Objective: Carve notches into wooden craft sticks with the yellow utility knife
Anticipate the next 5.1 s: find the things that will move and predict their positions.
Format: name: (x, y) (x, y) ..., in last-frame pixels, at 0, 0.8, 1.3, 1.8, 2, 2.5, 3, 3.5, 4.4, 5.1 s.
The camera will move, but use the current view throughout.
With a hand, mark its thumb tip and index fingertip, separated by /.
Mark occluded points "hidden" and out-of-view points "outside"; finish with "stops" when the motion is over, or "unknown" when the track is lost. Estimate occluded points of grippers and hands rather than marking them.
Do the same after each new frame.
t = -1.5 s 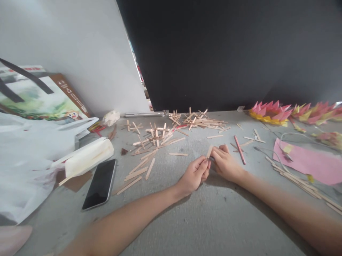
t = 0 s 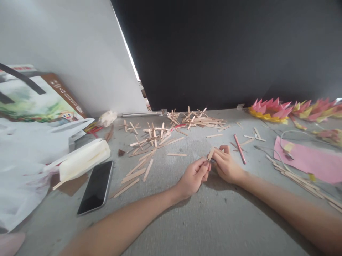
wooden craft stick: (210, 155) (208, 153) (202, 151) (206, 153) (206, 153) (204, 155) (199, 152) (205, 154) stops
yellow and black utility knife: (214, 162) (218, 158) (219, 155) (218, 158) (218, 158) (218, 159) (218, 150) (238, 181) (236, 183) (231, 182)
left hand: (209, 162)/(207, 172) (206, 160)/(205, 171) (203, 157)/(203, 167) (205, 159)/(204, 170) (206, 159)/(204, 171) (209, 163)/(206, 176) (204, 160)/(205, 165) (205, 162)/(208, 167) (204, 162)/(208, 169) (203, 160)/(203, 171)
right hand: (213, 159)/(212, 164) (205, 157)/(209, 164) (211, 152)/(211, 157) (206, 157)/(206, 162) (207, 158)/(205, 161) (206, 158)/(206, 161) (213, 153)/(216, 156) (209, 164)/(220, 174) (207, 164)/(209, 171) (206, 164)/(209, 170)

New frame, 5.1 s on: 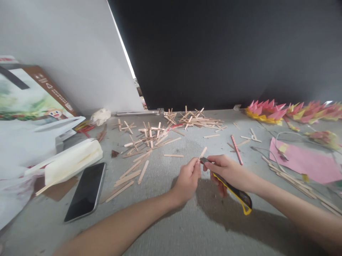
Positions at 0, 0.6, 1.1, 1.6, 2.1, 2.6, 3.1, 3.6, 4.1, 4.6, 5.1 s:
wooden craft stick: (202, 154) (200, 154) (199, 155) (199, 153) (202, 155) (203, 155) (203, 156) (203, 156) (201, 154) (203, 161) (203, 162)
yellow and black utility knife: (229, 184) (226, 183) (222, 177) (212, 166) (214, 165) (213, 162) (208, 163) (206, 165) (212, 159) (217, 157) (218, 155)
left hand: (201, 162)/(200, 173) (199, 160)/(197, 173) (199, 159)/(196, 171) (199, 158)/(201, 166) (200, 160)/(201, 170) (202, 165)/(200, 173) (202, 165)/(203, 172) (201, 167)/(200, 175) (201, 161)/(205, 165) (202, 166)/(204, 173) (202, 164)/(208, 169)
right hand: (203, 166)/(206, 172) (203, 166)/(210, 174) (205, 164)/(207, 172) (209, 163)/(204, 163) (205, 162)/(197, 161) (203, 162)/(201, 164) (204, 161)/(203, 164) (207, 165)/(203, 164) (206, 157)/(205, 159) (203, 160)/(204, 160) (206, 157)/(206, 161)

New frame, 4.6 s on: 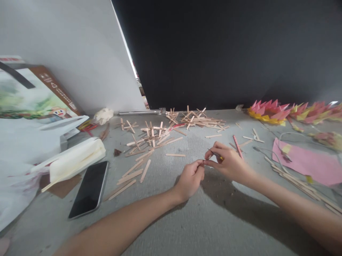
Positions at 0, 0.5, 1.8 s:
yellow and black utility knife: (219, 157) (220, 155) (212, 166)
right hand: (204, 160)/(206, 160) (207, 156)/(208, 161) (212, 163)/(202, 162)

